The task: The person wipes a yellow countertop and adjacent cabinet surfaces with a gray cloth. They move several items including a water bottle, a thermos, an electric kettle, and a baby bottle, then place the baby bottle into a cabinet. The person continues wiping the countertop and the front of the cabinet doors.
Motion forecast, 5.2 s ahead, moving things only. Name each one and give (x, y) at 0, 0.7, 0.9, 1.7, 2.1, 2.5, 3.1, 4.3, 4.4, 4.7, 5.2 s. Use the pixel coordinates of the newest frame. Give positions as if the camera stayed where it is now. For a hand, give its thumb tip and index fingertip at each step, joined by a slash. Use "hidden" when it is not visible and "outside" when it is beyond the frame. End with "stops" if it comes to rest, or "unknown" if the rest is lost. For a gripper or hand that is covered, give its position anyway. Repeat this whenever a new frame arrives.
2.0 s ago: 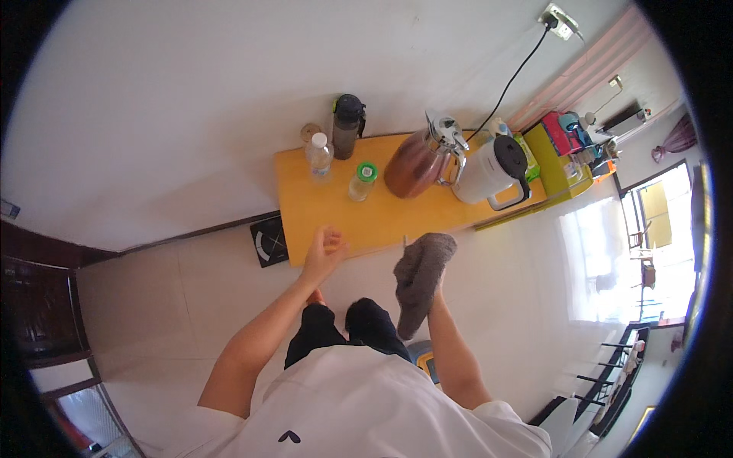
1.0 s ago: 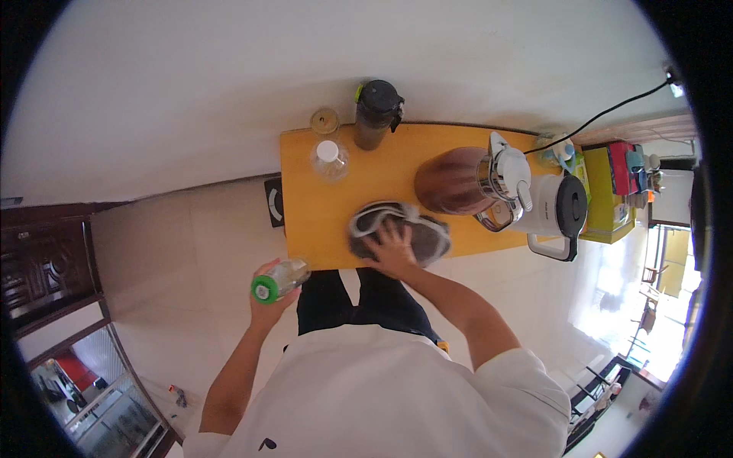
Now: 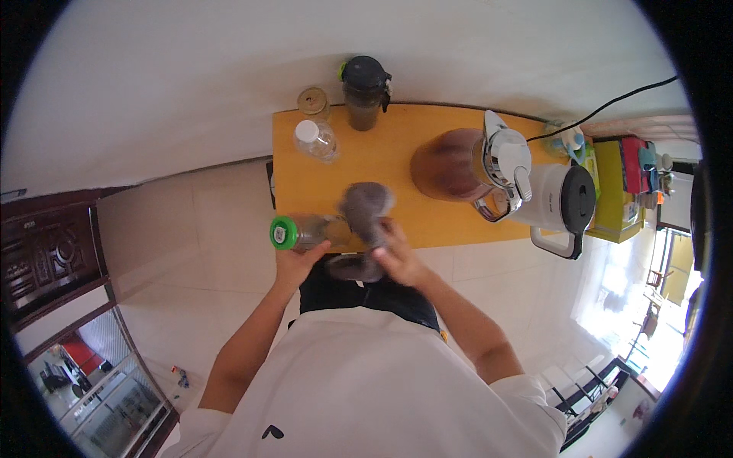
gray cloth: (364, 223) (380, 247) (426, 250) (425, 273) (391, 231) (348, 214) (341, 194) (363, 210) (363, 209) (363, 209) (321, 151)
clear bottle with green cap: (305, 232) (341, 238) (348, 208) (408, 180) stops
clear water bottle with white cap: (316, 140) (316, 140) (316, 140) (316, 140) (316, 140) (278, 178) (279, 235) (346, 130) (344, 129) (319, 140) (219, 238)
green can with gold lid: (314, 104) (314, 104) (314, 104) (314, 104) (314, 104) (314, 104) (314, 104) (314, 104) (312, 105) (298, 119) (217, 203)
left hand: (326, 245)/(305, 218) (355, 257)/(341, 217) (367, 221)/(349, 188) (415, 197)/(398, 159) (335, 158)/(288, 140) (301, 188)/(267, 164) (299, 255)/(268, 212) (351, 154)/(337, 115) (351, 151)/(337, 114) (336, 158)/(319, 122) (240, 246)/(212, 213)
right hand: (375, 249)/(375, 222) (391, 215)/(380, 219) (442, 220)/(422, 220) (439, 254)/(428, 250) (362, 254)/(368, 229) (325, 223)/(342, 199) (319, 210)/(321, 184) (343, 228)/(350, 199) (343, 228)/(350, 199) (340, 229)/(346, 201) (291, 155)/(300, 132)

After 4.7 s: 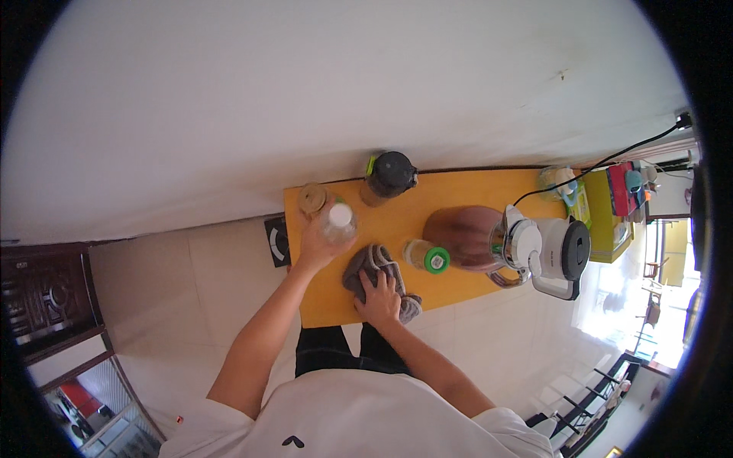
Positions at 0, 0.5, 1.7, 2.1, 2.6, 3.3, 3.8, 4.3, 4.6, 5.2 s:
gray cloth: (378, 278) (333, 225) (419, 294) stops
clear bottle with green cap: (426, 256) (426, 256) (426, 256) (426, 256) (426, 256) (426, 256) (426, 256) (426, 256) (426, 256) (331, 234)
clear water bottle with white cap: (338, 222) (244, 323) (328, 208) (326, 212) (340, 214) (344, 227) (307, 229) (295, 194) (305, 197) (305, 197)
green can with gold lid: (315, 202) (237, 287) (305, 187) (303, 189) (320, 186) (337, 191) stops
left hand: (355, 239)/(335, 201) (269, 329)/(232, 295) (339, 219)/(314, 190) (337, 222)/(307, 191) (347, 225)/(333, 197) (352, 235)/(341, 206) (321, 230)/(286, 203) (301, 192)/(272, 183) (369, 256)/(334, 229) (348, 237)/(323, 222)
right hand: (357, 299)/(362, 273) (304, 230)/(310, 206) (401, 313)/(396, 290) stops

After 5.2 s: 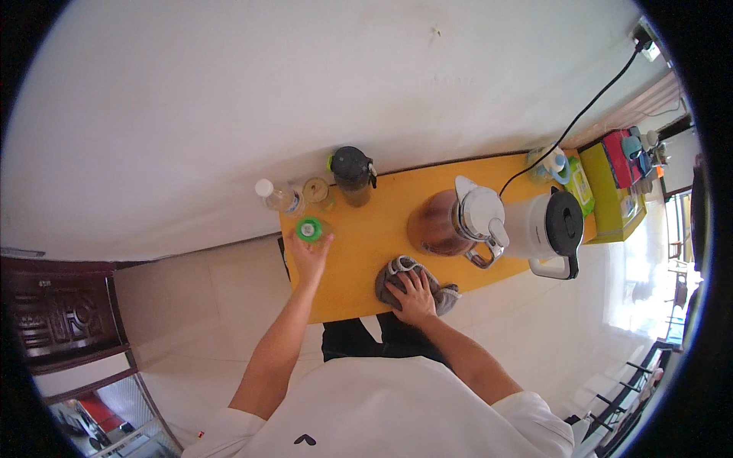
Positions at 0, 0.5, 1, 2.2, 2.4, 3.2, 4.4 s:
gray cloth: (412, 285) (392, 279) (458, 298) (479, 245) (472, 264) (441, 261) (393, 217)
copper thermos jug with chrome top: (456, 221) (456, 221) (448, 214) (435, 236) (437, 239) (410, 252) (400, 255)
left hand: (332, 235)/(309, 224) (355, 261)/(334, 247) (491, 256)/(486, 254) (435, 278)/(427, 296) (430, 277)/(422, 295) (391, 283)/(382, 298) (383, 287)/(381, 290)
right hand: (393, 308)/(386, 284) (374, 297)/(370, 273) (458, 292)/(461, 270) (474, 269)/(484, 233) (451, 285)/(471, 254) (454, 263)/(451, 241) (385, 214)/(368, 221)

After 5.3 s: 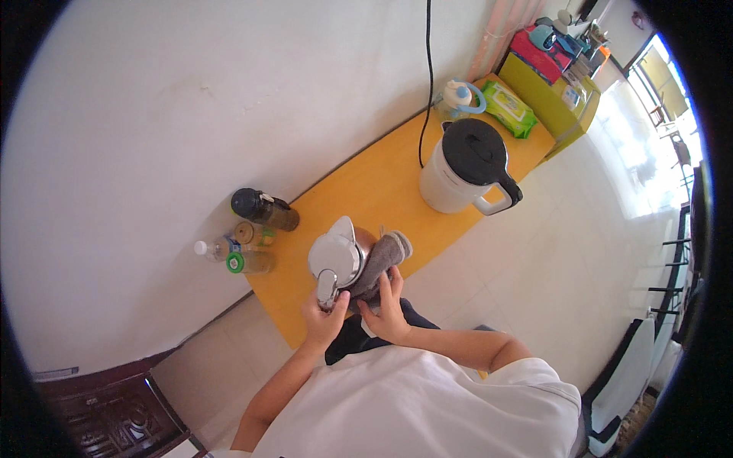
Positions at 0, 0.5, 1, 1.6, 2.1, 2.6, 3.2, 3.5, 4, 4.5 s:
gray cloth: (379, 266) (372, 265) (373, 310) (371, 278) (364, 254) (389, 208) (385, 258) (378, 224) (403, 251) (383, 240)
copper thermos jug with chrome top: (344, 256) (326, 276) (296, 302) (270, 312) (274, 315) (274, 315) (270, 318) (273, 313) (263, 315) (263, 315)
left hand: (344, 293)/(340, 290) (334, 327)/(326, 326) (279, 357)/(262, 347) (266, 351)/(262, 355) (268, 350)/(265, 352) (262, 354)/(248, 344) (260, 352)/(251, 343) (265, 345)/(252, 337) (258, 383)/(211, 384) (281, 214)/(239, 229)
right hand: (366, 299)/(375, 273) (363, 293)/(366, 259) (345, 259)/(324, 268) (347, 244)/(352, 245) (351, 284)/(335, 256) (370, 207)/(376, 178) (383, 276)/(368, 245) (360, 237)/(367, 196) (406, 272)/(391, 237) (383, 257)/(356, 234)

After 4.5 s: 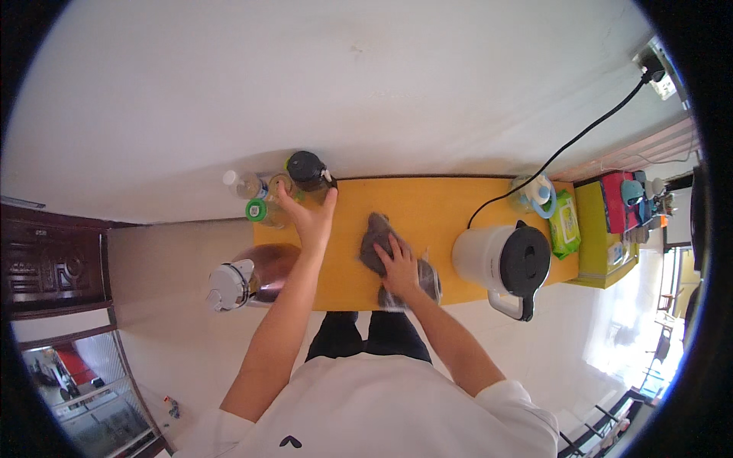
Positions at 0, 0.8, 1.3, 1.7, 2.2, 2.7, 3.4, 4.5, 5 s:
gray cloth: (396, 263) (409, 282) (399, 271) (351, 259) (366, 302) (365, 239) (432, 213) (389, 282) (415, 280)
dark sports bottle with black lid: (310, 176) (328, 224) (333, 259) (320, 266) (335, 319) (317, 334) (304, 343) (323, 218) (317, 181)
left hand: (330, 193)/(280, 181) (347, 233)/(320, 214) (354, 274)/(324, 242) (343, 283)/(317, 250) (348, 341)/(322, 303) (335, 352)/(311, 319) (327, 358)/(298, 326) (341, 227)/(314, 208) (340, 180)/(295, 169)
right hand: (386, 276)/(378, 244) (397, 305)/(401, 275) (388, 262)/(397, 236) (355, 276)/(354, 247) (375, 257)/(350, 265) (331, 246)/(337, 215) (409, 212)/(429, 192) (373, 306)/(367, 280) (396, 301)/(400, 272)

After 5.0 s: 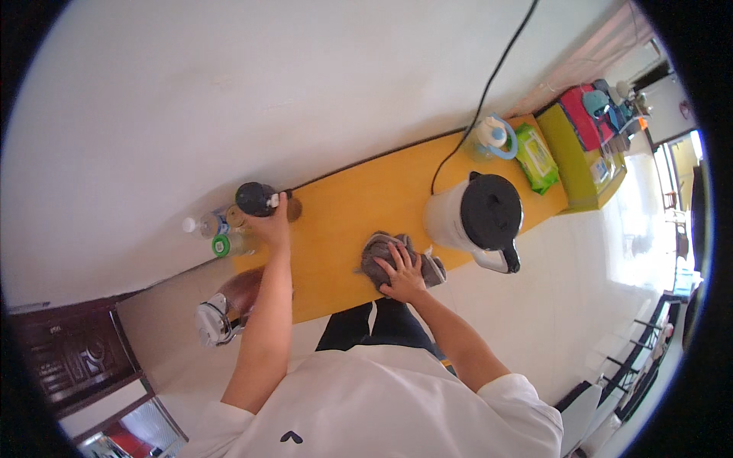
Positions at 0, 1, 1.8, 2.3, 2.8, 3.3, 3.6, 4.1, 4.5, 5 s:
gray cloth: (397, 262) (422, 272) (433, 269) (501, 220) (434, 210) (451, 256) (475, 229) (359, 277) (446, 236) (412, 265)
white electric kettle with black lid: (474, 214) (474, 214) (460, 204) (399, 191) (377, 182) (376, 182) (368, 178) (357, 172) (353, 173) (347, 176)
left hand: (288, 192)/(246, 197) (428, 292)/(428, 279) (465, 265)/(460, 256) (396, 254)/(394, 251) (368, 254)/(366, 248) (375, 253)/(372, 244) (363, 239)/(357, 230) (325, 220)/(315, 203) (322, 221)/(313, 206) (311, 219)/(300, 207)
right hand: (385, 288)/(379, 259) (412, 286)/(410, 265) (435, 280)/(427, 259) (493, 222)/(499, 201) (418, 211)/(411, 187) (440, 272)/(429, 251) (463, 235)/(460, 215) (352, 296)/(329, 283) (442, 238)/(445, 213) (399, 275)/(392, 251)

